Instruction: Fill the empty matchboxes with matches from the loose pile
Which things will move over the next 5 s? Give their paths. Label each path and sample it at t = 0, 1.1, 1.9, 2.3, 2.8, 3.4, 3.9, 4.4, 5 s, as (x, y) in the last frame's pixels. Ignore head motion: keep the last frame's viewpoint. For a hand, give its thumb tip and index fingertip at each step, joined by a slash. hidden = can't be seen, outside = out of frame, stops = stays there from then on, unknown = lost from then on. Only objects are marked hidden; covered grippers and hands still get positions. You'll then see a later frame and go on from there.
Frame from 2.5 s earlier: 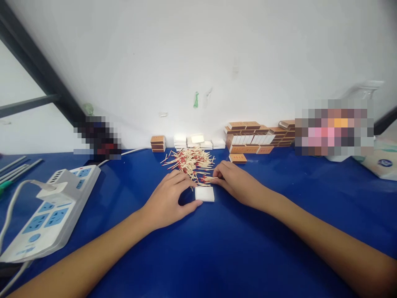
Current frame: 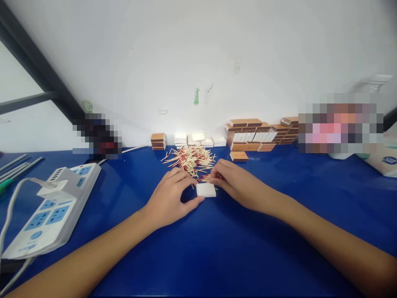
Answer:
white matchbox tray: (206, 190) (212, 201) (207, 191) (204, 187) (204, 191) (209, 198) (208, 198) (219, 220) (209, 196)
left hand: (203, 197)/(200, 186) (209, 209)/(205, 196) (204, 199)/(200, 189) (202, 193)/(196, 184) (204, 198)/(198, 189) (206, 205)/(202, 192) (207, 207)/(204, 194) (215, 230)/(213, 213) (208, 203)/(203, 192)
right hand: (211, 177)/(215, 182) (206, 182)/(204, 185) (211, 173)/(209, 175) (209, 184)/(209, 185) (211, 193)/(215, 198) (211, 193)/(216, 198) (208, 199)/(213, 204) (214, 175)/(215, 175) (217, 175)/(219, 179)

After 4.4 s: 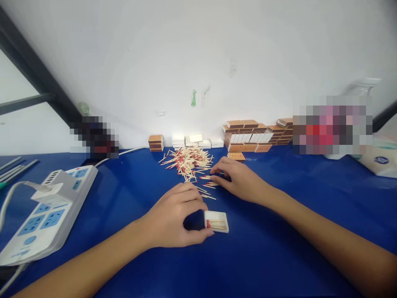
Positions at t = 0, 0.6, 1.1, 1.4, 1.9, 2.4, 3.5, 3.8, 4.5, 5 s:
white matchbox tray: (216, 221) (206, 197) (206, 197) (207, 199) (207, 198) (208, 202) (207, 198) (207, 200) (211, 206) (205, 197)
left hand: (213, 231)/(210, 215) (205, 205)/(200, 194) (206, 206)/(200, 195) (206, 207)/(201, 195) (206, 208)/(201, 196) (206, 212)/(202, 198) (206, 207)/(200, 195) (206, 208)/(201, 196) (209, 217)/(207, 201) (204, 205)/(199, 194)
right hand: (212, 177)/(212, 176) (214, 176)/(217, 180) (213, 194)/(213, 194) (212, 194)/(216, 199) (212, 195)/(212, 197) (216, 181)/(220, 183) (215, 185)/(220, 191) (209, 197)/(213, 200) (217, 178)/(219, 181) (212, 189)/(214, 194)

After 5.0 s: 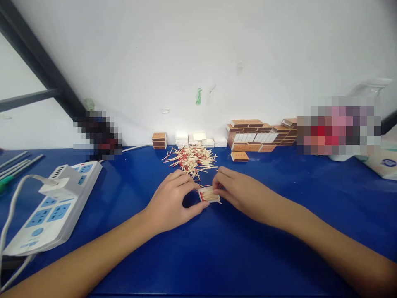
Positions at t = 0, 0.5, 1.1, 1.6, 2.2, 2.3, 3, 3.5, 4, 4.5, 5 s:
white matchbox tray: (209, 195) (214, 200) (197, 174) (211, 194) (197, 174) (199, 173) (211, 190) (197, 169) (198, 173) (200, 176) (205, 182)
red-tipped match: hidden hidden hidden hidden (201, 199) (201, 199) (201, 199) (201, 199) (205, 199) (238, 217) (231, 213)
left hand: (208, 203)/(203, 192) (211, 209)/(207, 195) (197, 182)/(190, 175) (208, 201)/(204, 188) (196, 179)/(190, 174) (198, 180)/(191, 175) (206, 197)/(206, 185) (195, 175)/(189, 171) (197, 178)/(190, 173) (199, 183)/(193, 176) (202, 189)/(197, 181)
right hand: (216, 187)/(218, 192) (216, 183)/(219, 187) (213, 198)/(221, 198) (215, 182)/(218, 187) (210, 184)/(214, 188) (214, 182)/(217, 186) (213, 185)/(215, 190) (209, 193)/(203, 193) (209, 196)/(212, 200) (218, 211)/(234, 208) (237, 210)/(242, 216)

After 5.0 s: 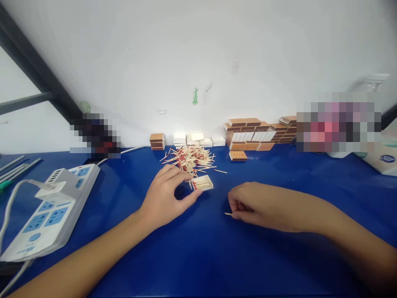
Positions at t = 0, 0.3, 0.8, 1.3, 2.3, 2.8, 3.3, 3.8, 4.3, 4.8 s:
white matchbox tray: (202, 184) (209, 196) (208, 198) (207, 198) (210, 200) (206, 194) (208, 201) (208, 198) (206, 196) (208, 199)
red-tipped match: (229, 214) (211, 193) hidden hidden hidden hidden hidden hidden hidden hidden
red-tipped match: (221, 171) (220, 171) (220, 171) (207, 195) hidden hidden hidden hidden hidden hidden
left hand: (200, 191)/(194, 182) (207, 204)/(204, 191) (207, 206)/(203, 194) (206, 205)/(202, 193) (208, 208)/(203, 198) (205, 201)/(198, 194) (207, 209)/(200, 198) (207, 207)/(201, 197) (205, 203)/(199, 195) (207, 208)/(201, 198)
right hand: (236, 211)/(240, 217) (217, 193)/(220, 197) (224, 173)/(226, 172) (214, 192)/(216, 197) (208, 174)/(210, 176) (222, 176)/(223, 182) (224, 178)/(228, 183) (216, 181)/(221, 186) (211, 192)/(216, 196) (215, 175)/(218, 177)

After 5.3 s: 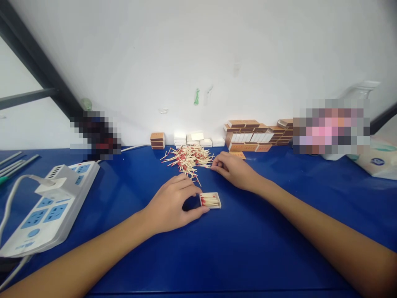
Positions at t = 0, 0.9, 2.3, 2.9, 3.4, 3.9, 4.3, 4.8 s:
small bunch of matches: (207, 166) (206, 168) (211, 174) (212, 174) (204, 192) hidden hidden hidden
left hand: (208, 209)/(203, 198) (207, 202)/(202, 194) (206, 201)/(199, 192) (205, 201)/(199, 192) (205, 202)/(201, 192) (206, 206)/(201, 195) stops
right hand: (213, 167)/(215, 169) (210, 168)/(212, 169) (215, 173)/(219, 175) (216, 172)/(220, 176) (206, 194)/(215, 197) (211, 185)/(204, 190) (208, 184)/(211, 187) (216, 179)/(219, 182)

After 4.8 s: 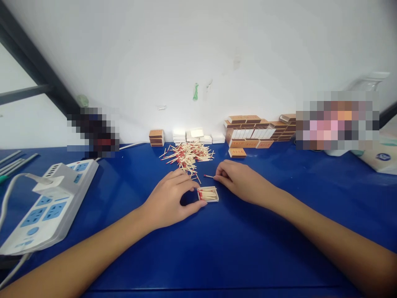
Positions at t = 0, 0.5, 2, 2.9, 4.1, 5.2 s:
white matchbox tray: (208, 195) (206, 193) (210, 196) (219, 215) (204, 187) (205, 189)
left hand: (206, 203)/(201, 191) (206, 201)/(200, 191) (207, 203)/(202, 192) (216, 224)/(211, 209) (203, 192)/(195, 186) (203, 196)/(196, 189)
right hand: (216, 176)/(219, 179) (212, 189)/(217, 193) (206, 188)/(208, 190) (203, 178)/(208, 178) (213, 181)/(216, 185) (213, 182)/(210, 183)

